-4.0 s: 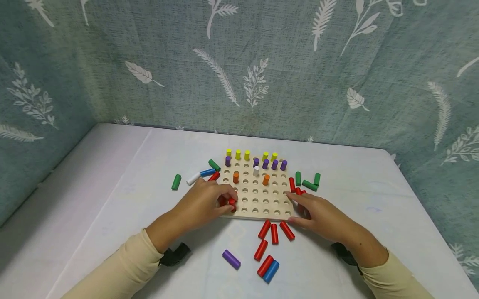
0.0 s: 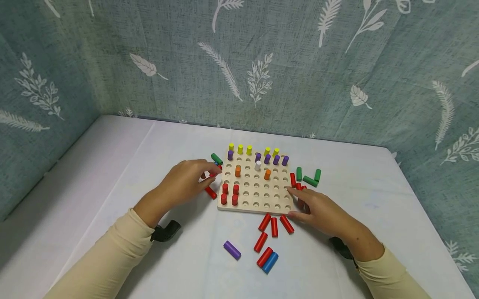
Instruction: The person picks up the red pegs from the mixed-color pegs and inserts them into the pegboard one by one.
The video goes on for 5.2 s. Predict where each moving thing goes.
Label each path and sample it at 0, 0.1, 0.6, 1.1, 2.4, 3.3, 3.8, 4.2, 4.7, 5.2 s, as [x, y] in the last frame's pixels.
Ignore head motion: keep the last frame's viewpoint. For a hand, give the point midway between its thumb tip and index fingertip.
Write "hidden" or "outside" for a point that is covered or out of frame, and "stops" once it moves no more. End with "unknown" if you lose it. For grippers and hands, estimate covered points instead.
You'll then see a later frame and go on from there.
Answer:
red peg: [211, 193] [211, 193] [211, 193] [211, 192] [210, 193] [212, 180] [216, 172] [224, 173] [229, 177] [245, 179]
left hand: [211, 179] [211, 179] [209, 190] [209, 193] [208, 194] [210, 183] [215, 173] [223, 175] [226, 177] [239, 178]

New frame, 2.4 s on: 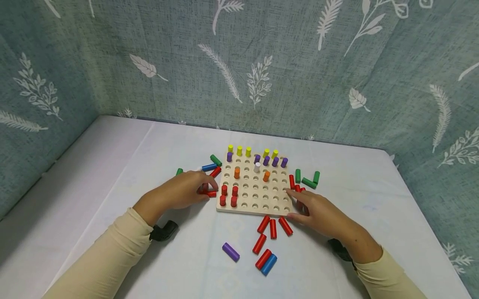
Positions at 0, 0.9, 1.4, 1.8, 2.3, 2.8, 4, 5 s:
red peg: [210, 194] [211, 181] [215, 173] [224, 174] [228, 178] [244, 181] [243, 191] [244, 191]
left hand: [207, 195] [209, 184] [214, 175] [222, 176] [225, 179] [239, 180] [240, 191] [240, 193]

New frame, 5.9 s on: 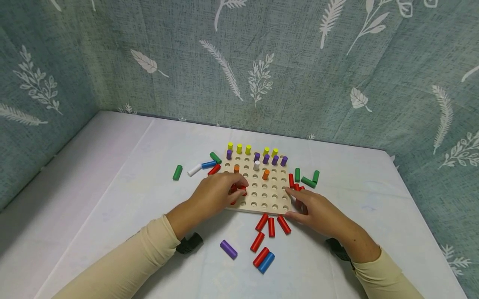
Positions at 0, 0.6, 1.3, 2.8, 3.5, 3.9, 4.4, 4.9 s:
left hand: [240, 192] [240, 191] [238, 186] [211, 170] [213, 171] [212, 175] [211, 176] [214, 169]

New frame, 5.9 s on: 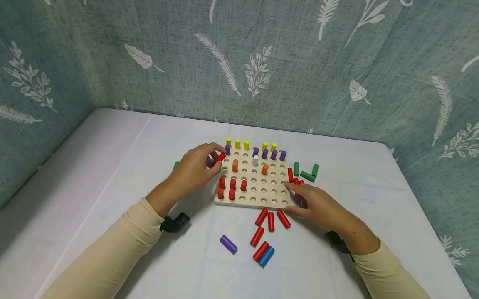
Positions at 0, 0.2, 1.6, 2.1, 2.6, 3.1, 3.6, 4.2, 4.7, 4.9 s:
red peg: [220, 158] [221, 159] [232, 166] [237, 176] [240, 185] [240, 190] [241, 192] stops
left hand: [219, 159] [220, 160] [230, 169] [233, 176] [236, 187] [237, 192] [237, 195] stops

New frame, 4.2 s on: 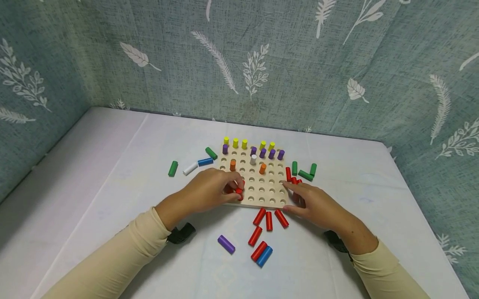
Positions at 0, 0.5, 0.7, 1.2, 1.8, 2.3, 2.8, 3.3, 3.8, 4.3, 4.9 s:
left hand: [235, 195] [235, 196] [236, 197] [231, 183] [229, 186] [226, 190] stops

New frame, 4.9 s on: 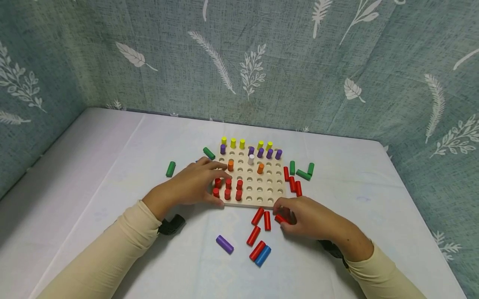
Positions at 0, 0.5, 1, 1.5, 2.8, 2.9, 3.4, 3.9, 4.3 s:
red peg: [281, 220] [277, 216] [270, 196] [268, 185] [258, 187] stops
right hand: [270, 220] [266, 218] [260, 198] [257, 188] [252, 189] stops

